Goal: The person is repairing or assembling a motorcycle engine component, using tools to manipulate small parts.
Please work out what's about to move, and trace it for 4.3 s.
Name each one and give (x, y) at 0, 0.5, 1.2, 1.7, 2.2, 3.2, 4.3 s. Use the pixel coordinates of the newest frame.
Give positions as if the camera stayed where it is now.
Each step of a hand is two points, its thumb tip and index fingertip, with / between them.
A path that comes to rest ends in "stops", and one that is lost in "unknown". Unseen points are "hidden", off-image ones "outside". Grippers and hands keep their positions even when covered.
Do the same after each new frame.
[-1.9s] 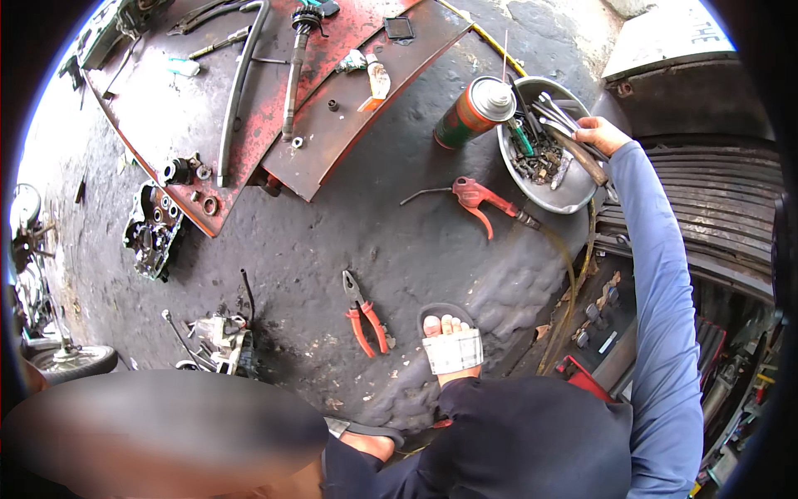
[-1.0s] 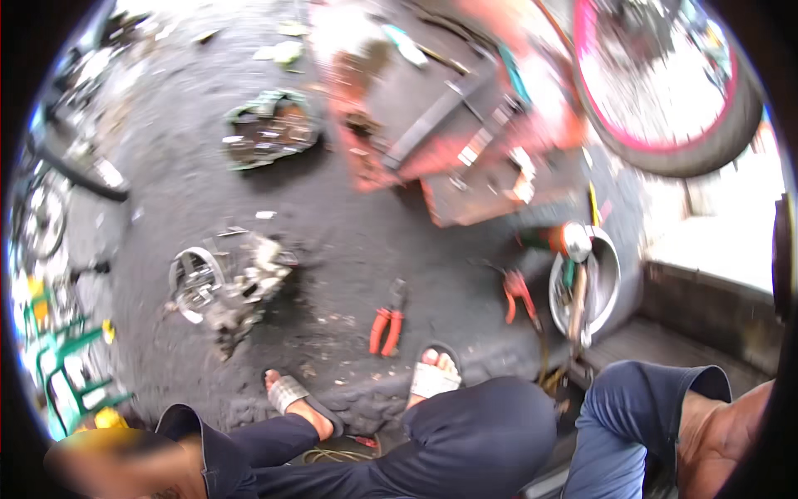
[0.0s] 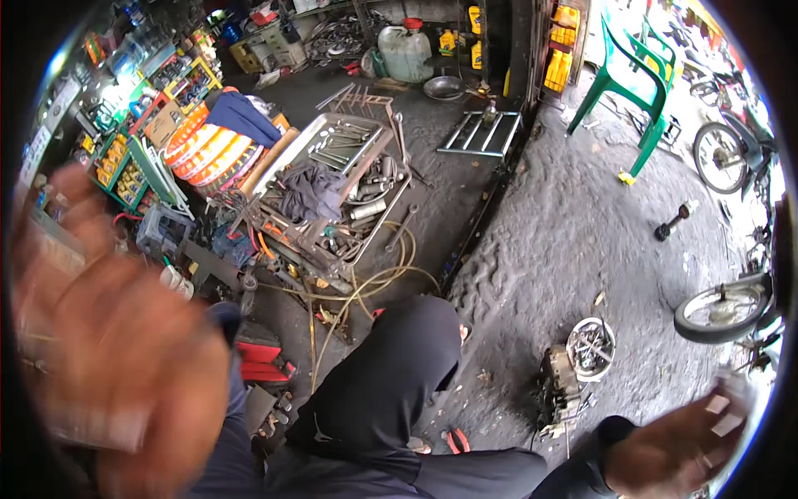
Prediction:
dark grey rag: (309, 193) (309, 193) (309, 193) (309, 210) (510, 119) (606, 276) (405, 36)
left hand: (134, 223)/(161, 165) (362, 186)/(359, 180) (355, 165)/(354, 162) (297, 184)/(294, 186) (493, 73)/(502, 84) (556, 181)/(535, 211) (448, 106)/(427, 126)
right hand: (670, 418)/(703, 375) (508, 418)/(511, 420) (496, 455)/(493, 459) (593, 374)/(564, 344) (591, 306)/(576, 251) (548, 467)/(664, 432) (650, 402)/(641, 421)

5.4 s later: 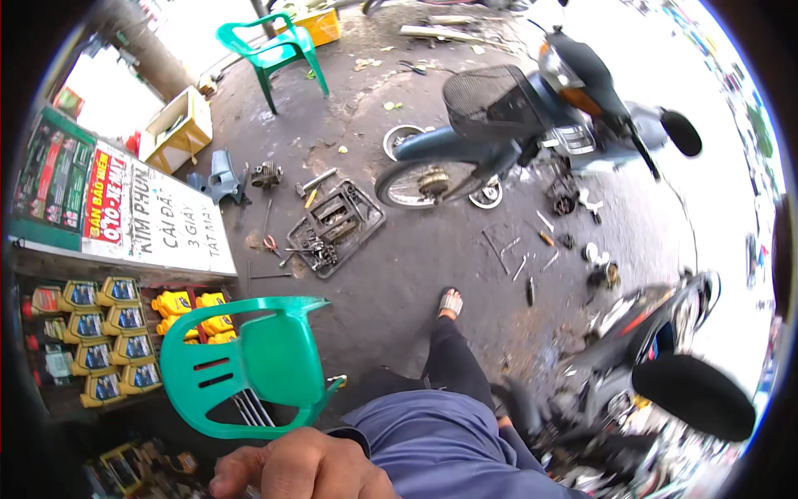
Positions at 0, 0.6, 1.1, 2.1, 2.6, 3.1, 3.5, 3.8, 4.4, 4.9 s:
silver combination wrench: hidden hidden (393, 155) hidden hidden hidden (314, 479) outside outside outside
left hand: outside (333, 191)/(345, 187) (417, 355)/(426, 358) (481, 315)/(488, 313) (453, 333)/(461, 333) unknown
right hand: (478, 413)/(483, 412) (367, 125)/(366, 132) (395, 159)/(393, 159) (386, 130)/(389, 131) (350, 220)/(352, 223) (354, 439)/(356, 428) (311, 478)/(302, 466) outside outside outside

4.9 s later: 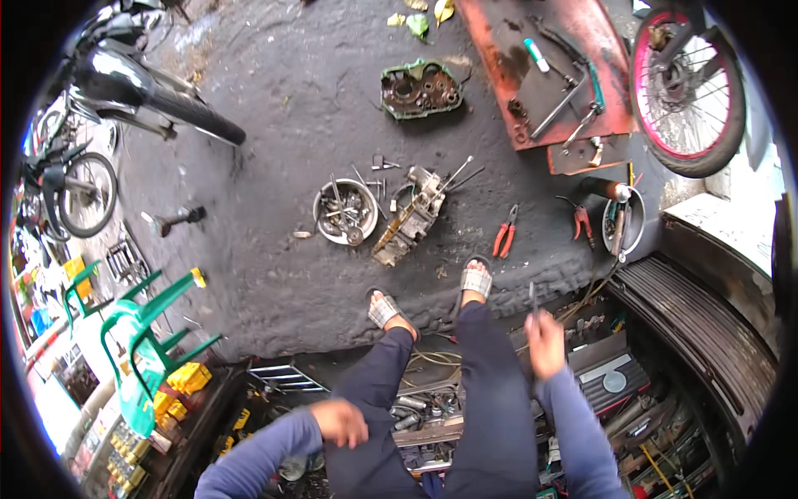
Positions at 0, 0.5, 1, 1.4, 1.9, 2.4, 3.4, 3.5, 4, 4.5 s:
silver combination wrench: (534, 303) (484, 173) (483, 173) (485, 171) (481, 169) (485, 167) (484, 164) (483, 160) (473, 150) (477, 150)
silver engine crankcase with long stud: (410, 217) (410, 217) (410, 217) (410, 217) (410, 217) (423, 204) stops
left hand: (356, 426)/(363, 428) (451, 198)/(442, 182) (465, 160)/(468, 152) (466, 158)/(468, 151) (466, 157)/(467, 149) (424, 230)/(403, 208) stops
right hand: (529, 320)/(534, 330) (499, 188)/(499, 179) (497, 191)/(498, 181) (498, 192)/(500, 179) (493, 185)/(496, 176) (496, 188)/(496, 173) (494, 173)/(491, 164) (488, 166)/(486, 158) (468, 144)/(462, 132) (481, 153)/(477, 149)

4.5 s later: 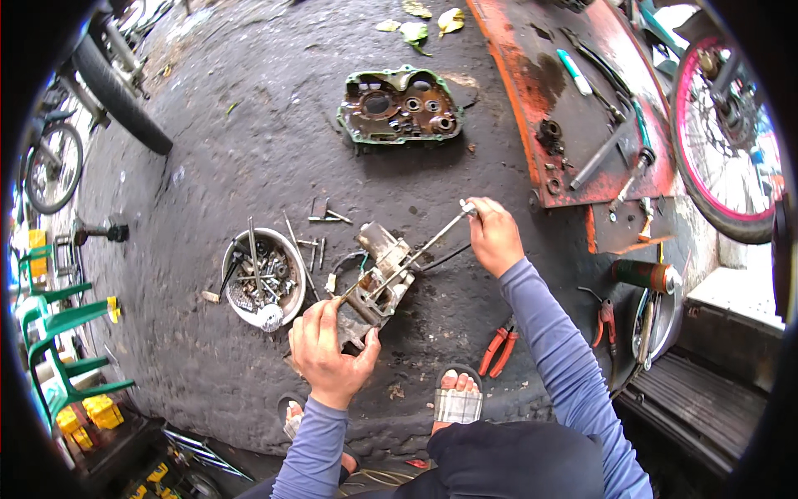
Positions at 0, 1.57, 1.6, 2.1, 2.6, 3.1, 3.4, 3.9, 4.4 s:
silver open-ended spanner: hidden hidden hidden (640, 320) (642, 319) (647, 318) (652, 324) (649, 322) (657, 324)
wooden-handled hammer: (646, 331) (673, 324) (672, 321) (647, 300) stops
left hand: (370, 332)/(338, 300) (355, 323)/(329, 285) (354, 323)/(327, 285) (352, 323)/(329, 286) (350, 322)/(326, 284) (343, 319)/(318, 282) (352, 320)/(325, 283) (333, 321)/(314, 282) (335, 330)/(319, 289)
right hand: (476, 215)/(471, 207) (651, 321)/(652, 316) (650, 317)/(650, 314) (636, 328)/(638, 327) (633, 328)/(633, 325) (631, 325)/(634, 324) (641, 333)/(640, 334) (643, 331)/(640, 330) (655, 337)/(672, 331)

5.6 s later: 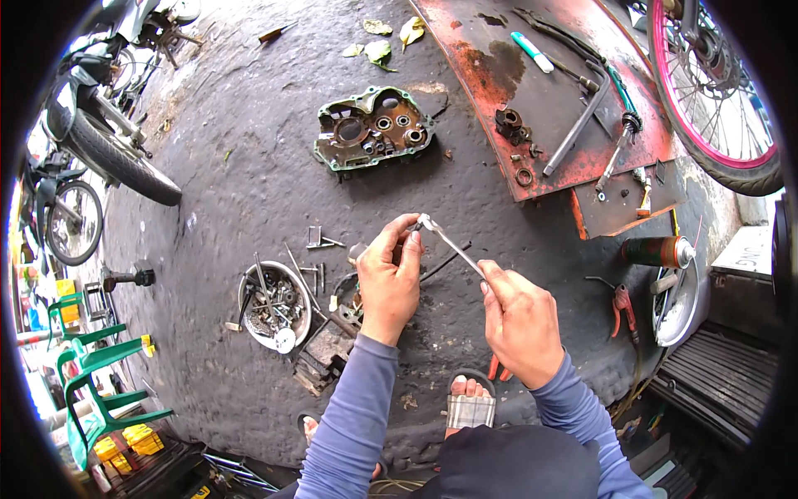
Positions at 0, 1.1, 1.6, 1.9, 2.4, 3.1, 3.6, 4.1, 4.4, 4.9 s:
silver open-ended spanner: (456, 248) (451, 246) (444, 230) (448, 234) (449, 240) (436, 229) (435, 227) (459, 243) (429, 253) (457, 196)
silver engine crankcase with long stud: (334, 339) (361, 299) (367, 296) (382, 305) stops
left hand: (416, 235)/(417, 220) (356, 341)/(320, 308) (358, 340)/(328, 311) (410, 242)/(400, 212) (436, 246)/(428, 216) (431, 236)/(423, 213) (434, 235)/(425, 214) (435, 238)/(423, 214) (430, 238)/(418, 211) (421, 222)/(423, 219)
right hand: (487, 290)/(485, 262) (483, 275)/(482, 253) (459, 228)/(458, 213) (462, 237)/(462, 224) (476, 254)/(473, 241) (448, 233)/(444, 219) (448, 229)/(441, 218) (486, 266)/(485, 248) (423, 269)/(422, 247) (439, 203)/(444, 203)

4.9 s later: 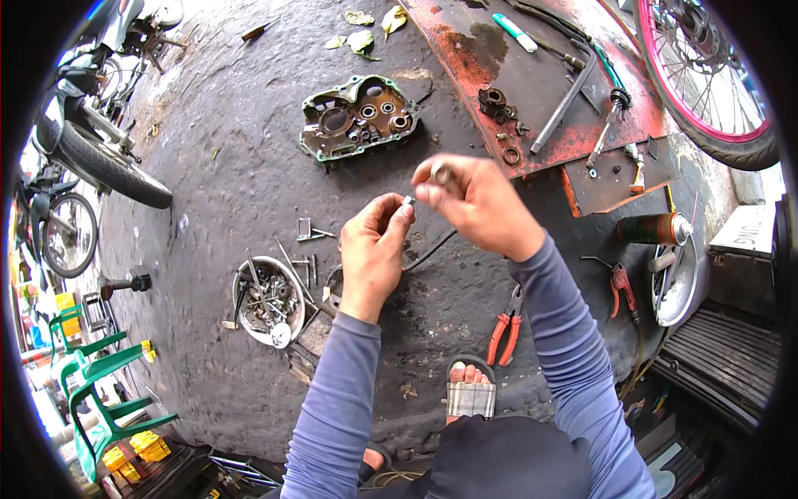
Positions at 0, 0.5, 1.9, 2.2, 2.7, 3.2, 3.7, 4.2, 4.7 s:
silver open-ended spanner: (436, 178) (431, 188) (484, 240) (462, 250) (458, 251) (455, 234) (605, 320) hidden hidden
left hand: (405, 208)/(407, 205) (401, 203)/(416, 210) (415, 194)/(420, 203) (414, 191)/(417, 201) (408, 194)/(417, 201) (408, 196)/(414, 200) (242, 456)/(250, 413) unknown
right hand: (419, 186)/(424, 186) (414, 201)/(410, 199) (485, 251)/(489, 239) (466, 274)/(465, 251) (460, 267)/(456, 248) (476, 247)/(471, 234) (660, 306)/(626, 321) unknown

